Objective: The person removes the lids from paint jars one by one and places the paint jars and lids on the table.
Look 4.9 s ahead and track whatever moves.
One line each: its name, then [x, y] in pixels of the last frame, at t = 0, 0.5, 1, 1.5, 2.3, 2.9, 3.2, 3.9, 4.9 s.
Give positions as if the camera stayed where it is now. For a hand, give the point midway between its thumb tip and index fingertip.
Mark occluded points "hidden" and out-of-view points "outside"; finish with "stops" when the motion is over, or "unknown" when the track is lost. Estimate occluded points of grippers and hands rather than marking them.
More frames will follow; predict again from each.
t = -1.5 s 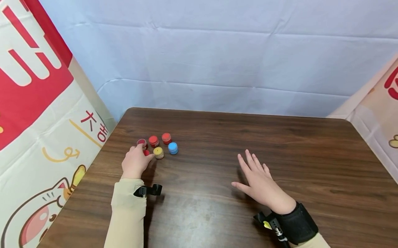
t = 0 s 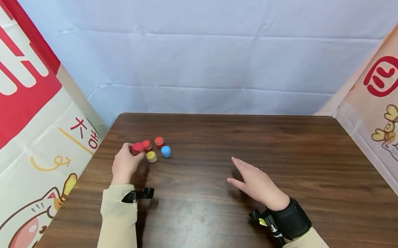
small red paint jar: [138, 152] [164, 145] [188, 152] [205, 160] [220, 170] [223, 175] stops
red paint jar lid: [138, 147] [165, 140] [191, 148] [210, 156] [227, 169] [230, 173] stops
left hand: [143, 150] [170, 145] [195, 152] [213, 159] [227, 170] [231, 174] stops
right hand: [234, 169] [240, 160] [242, 159] [238, 161] [228, 170] [232, 176] stops

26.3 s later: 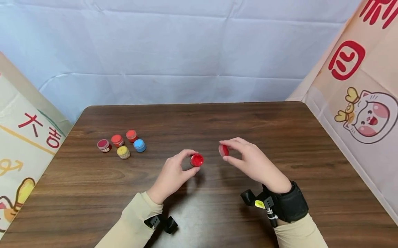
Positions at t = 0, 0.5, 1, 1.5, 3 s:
small red paint jar: [197, 161] [193, 149] [194, 146] stops
red paint jar lid: [224, 150] [245, 138] [258, 141] [262, 142] [262, 143]
left hand: [203, 161] [199, 150] [200, 146] [200, 145] [187, 142]
right hand: [226, 151] [249, 139] [263, 140] [266, 141] [266, 143]

